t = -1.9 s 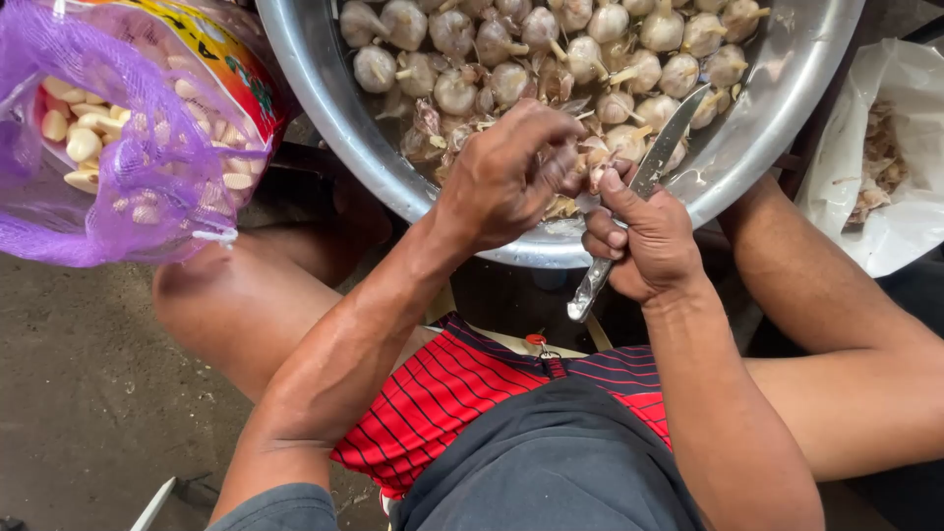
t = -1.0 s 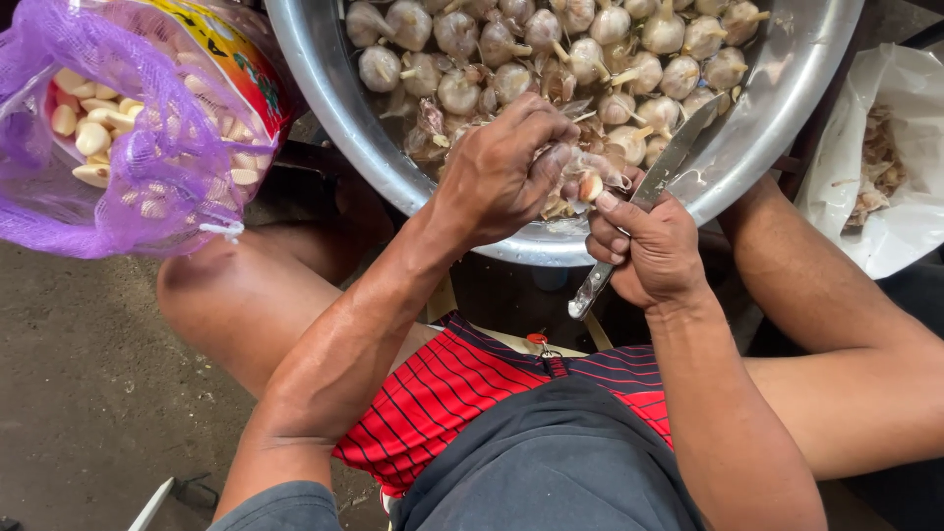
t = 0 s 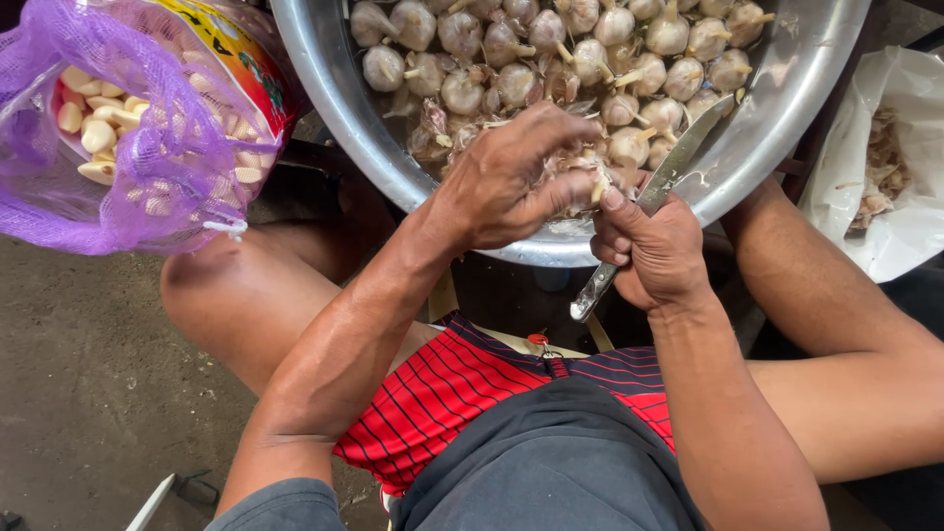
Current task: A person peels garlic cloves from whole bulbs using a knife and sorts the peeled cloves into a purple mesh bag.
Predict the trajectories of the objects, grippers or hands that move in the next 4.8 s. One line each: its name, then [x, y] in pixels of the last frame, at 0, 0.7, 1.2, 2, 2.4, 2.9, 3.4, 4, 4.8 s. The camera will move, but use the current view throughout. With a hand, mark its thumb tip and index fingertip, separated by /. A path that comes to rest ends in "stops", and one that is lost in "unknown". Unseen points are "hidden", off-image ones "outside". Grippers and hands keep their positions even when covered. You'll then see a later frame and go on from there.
kitchen knife: [649, 201] [660, 190] [669, 198] [672, 188] [250, 142] [568, 183] [605, 172] [608, 174] [629, 165]
garlic clove: [599, 187] [596, 178] [616, 178] [626, 175] [106, 131] hidden hidden hidden hidden
partial garlic bulb: hidden hidden hidden hidden hidden [531, 159] [570, 164] stops
left hand: [589, 167]/[592, 146] [582, 165]/[581, 179] [559, 144]/[565, 152] [508, 155]/[524, 150] [520, 134]/[523, 148] [515, 69]/[532, 99] [580, 151]/[581, 132] [552, 140]/[566, 139] [570, 120]/[581, 145]
right hand: [604, 194]/[611, 191] [585, 181]/[602, 171] [622, 191]/[618, 161] [632, 183]/[624, 160] [93, 152]/[78, 97] [512, 190]/[535, 146] [564, 164]/[564, 145] [560, 171]/[567, 140] [579, 173]/[576, 152]

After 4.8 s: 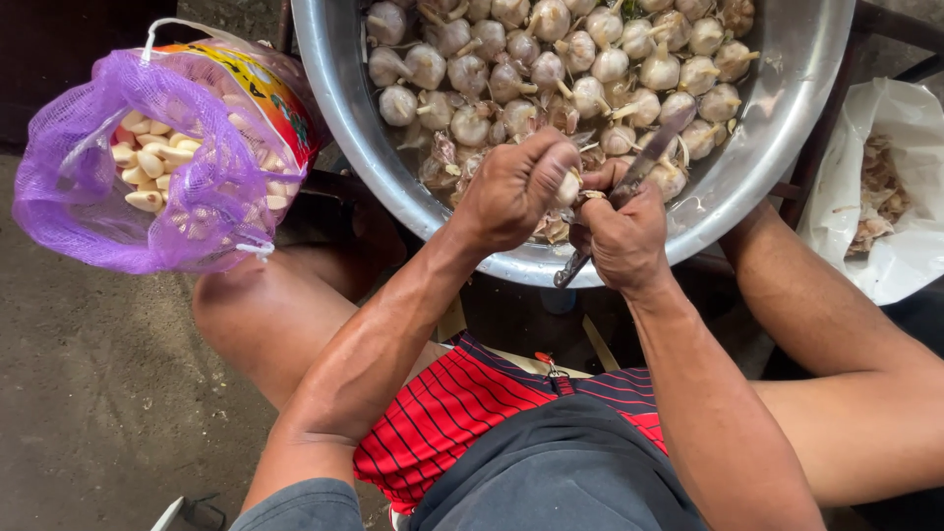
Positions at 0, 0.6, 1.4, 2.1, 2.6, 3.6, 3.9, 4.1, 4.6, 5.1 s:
kitchen knife: [625, 190] [650, 192] [575, 184] [568, 173] [612, 219] [637, 209] [635, 209] [624, 213] [645, 212] [648, 205]
partial garlic bulb: [565, 186] [579, 172] [551, 165] [551, 172] hidden hidden hidden hidden hidden hidden
garlic clove: hidden hidden hidden hidden [587, 177] [586, 202] [581, 204] [583, 197] [595, 200] [596, 185]
left hand: [567, 150]/[578, 172] [595, 189]/[595, 158] [562, 171]/[567, 181] [568, 184]/[567, 176] [583, 183]/[592, 148] [576, 208]/[573, 183] [572, 195]/[578, 171] [566, 191]/[578, 170] [580, 179]/[583, 183] [580, 179]/[583, 193]
right hand: [579, 198]/[576, 179] [583, 174]/[602, 166] [583, 201]/[573, 161] [575, 182]/[570, 180] [615, 175]/[615, 198] [582, 202]/[592, 201] [588, 204]/[593, 204] [579, 201]/[582, 195] [600, 202]/[599, 193] [596, 195]/[596, 179]

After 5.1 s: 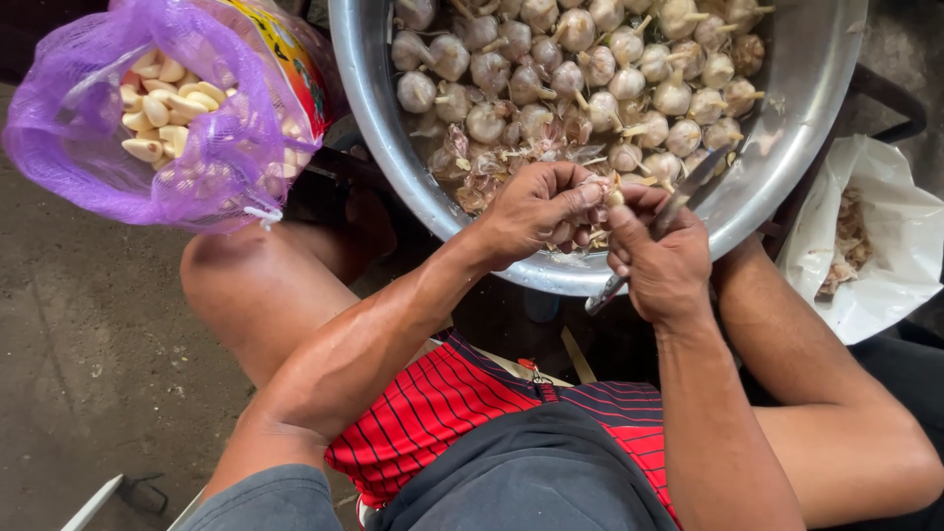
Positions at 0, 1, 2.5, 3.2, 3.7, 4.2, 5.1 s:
kitchen knife: [662, 223] [664, 185] [656, 231] [651, 239] [662, 236] [653, 236] [687, 229]
garlic clove: hidden [567, 167] [602, 218] [612, 206] [617, 219] [605, 212] [633, 208]
left hand: [601, 190]/[600, 203] [561, 197]/[566, 171] [588, 185]/[593, 193] [600, 205]/[593, 207] [598, 217]/[612, 210] [597, 207]/[588, 216] [612, 204]/[611, 216]
right hand: [614, 207]/[615, 192] [623, 172]/[624, 155] [608, 217]/[615, 207] [614, 209]/[620, 214] [622, 224]/[630, 212] [607, 218]/[609, 203] [636, 214]/[643, 204]

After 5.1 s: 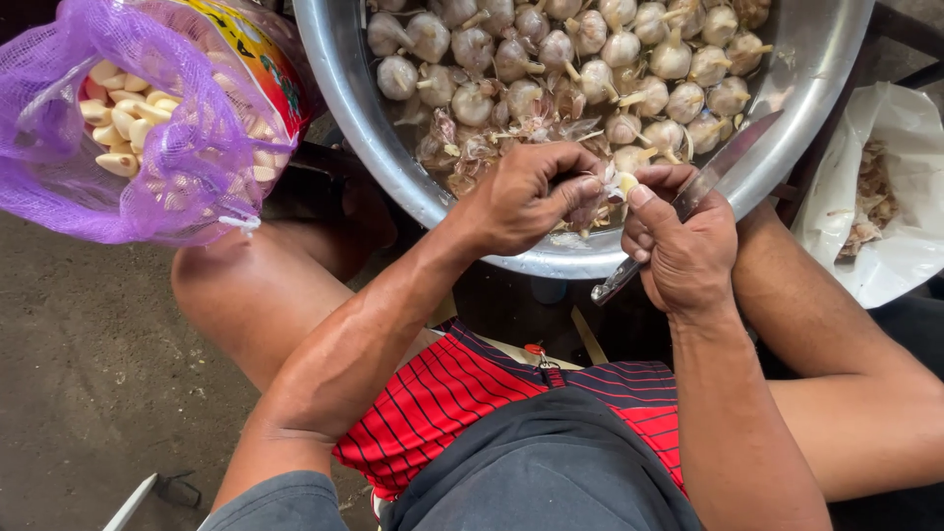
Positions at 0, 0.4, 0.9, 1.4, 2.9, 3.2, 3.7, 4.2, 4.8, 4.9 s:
kitchen knife: [687, 202] [670, 184] [300, 8] [646, 192] [646, 220] [631, 225] [594, 177] [599, 215] [639, 223] [652, 223]
partial garlic bulb: hidden hidden hidden [590, 170] [604, 188] [597, 171] [585, 161] hidden hidden hidden
garlic clove: [627, 184] [605, 180] hidden hidden hidden hidden hidden hidden hidden hidden
garlic clove: hidden hidden hidden hidden hidden hidden hidden [594, 189] [622, 166] [638, 161]
left hand: [603, 183]/[603, 195] [527, 179]/[541, 171] [529, 188]/[515, 125] [586, 194]/[596, 143] [582, 181]/[604, 168] [602, 159]/[607, 143] [590, 160]/[596, 138] [598, 175]/[593, 171] [573, 133]/[580, 120] [562, 136]/[568, 127]
right hand: [632, 190]/[639, 179] [620, 166]/[608, 167] [206, 9]/[257, 39] [592, 186]/[604, 142] [606, 198]/[614, 170] [579, 193]/[611, 184] [595, 190]/[590, 146] [601, 198]/[594, 167] [660, 181]/[652, 182] [669, 181]/[670, 183]

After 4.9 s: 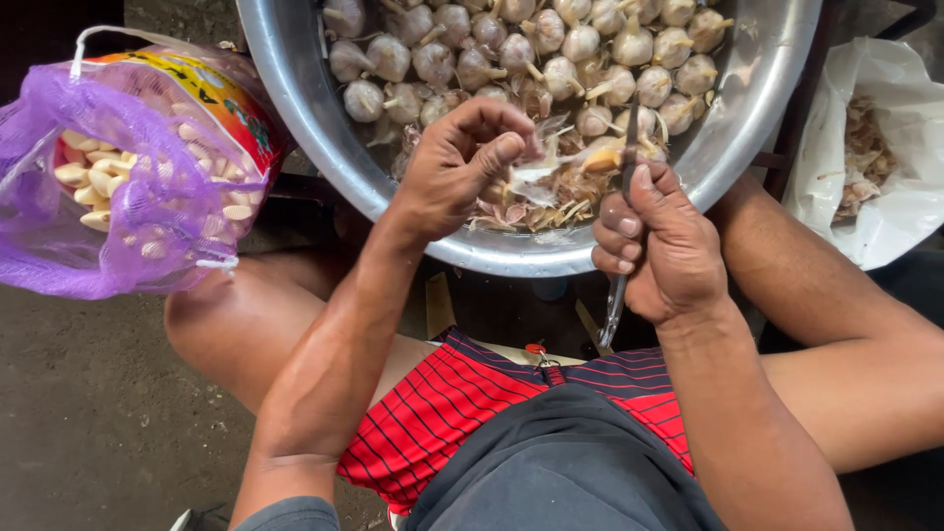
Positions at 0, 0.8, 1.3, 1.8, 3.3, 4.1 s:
kitchen knife: [624, 215] [623, 189] [624, 207] [627, 211] [638, 211] [635, 211]
garlic clove: [602, 156] [583, 172] [580, 189] stops
left hand: [521, 142]/[527, 132] [582, 181]/[585, 157] [567, 181]/[568, 182] [566, 186]/[560, 184] [576, 205]/[573, 182] [538, 156]/[548, 149]
right hand: [635, 172]/[636, 174] [595, 165]/[603, 171] [594, 171]/[596, 188] [600, 173]/[598, 189] [598, 192]/[615, 180] [588, 195]/[593, 185]

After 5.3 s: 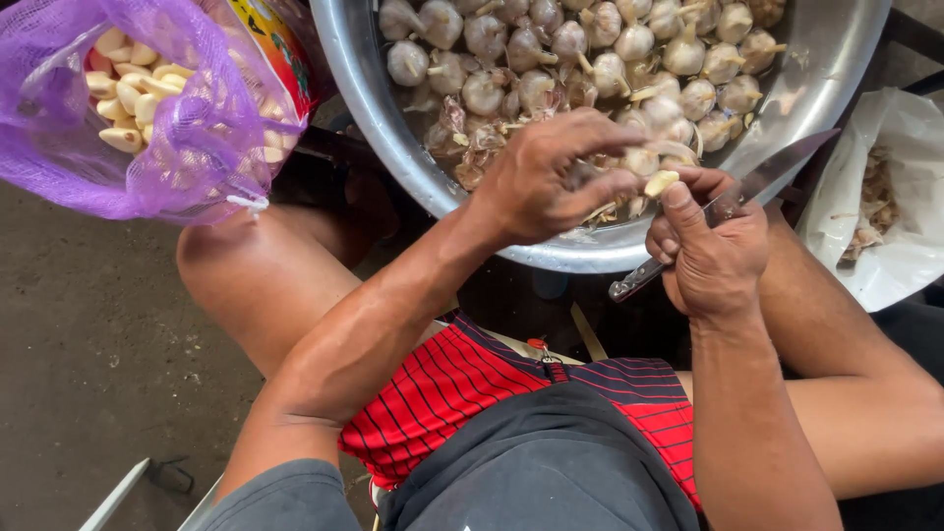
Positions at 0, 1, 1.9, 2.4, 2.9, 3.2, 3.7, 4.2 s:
kitchen knife: [721, 211] hidden [678, 218] [641, 230] [647, 234] [633, 232] [639, 231] [659, 219]
partial garlic bulb: hidden hidden [632, 178] [611, 182] [615, 196] [609, 203] [610, 200] [627, 195]
garlic clove: [661, 183] [159, 92] hidden hidden hidden hidden hidden hidden
left hand: [630, 178]/[645, 138] [561, 142]/[547, 149] [634, 195]/[644, 146] [600, 192]/[630, 169] [603, 206]/[617, 188] [597, 211]/[607, 195] [600, 204]/[615, 189] [612, 204]/[629, 171]
right hand: [672, 186]/[672, 177] [146, 78]/[190, 68] [635, 200]/[647, 174] [608, 214]/[630, 163] [613, 223]/[627, 186] [610, 223]/[625, 187] [621, 209]/[628, 192] [628, 207]/[634, 183]

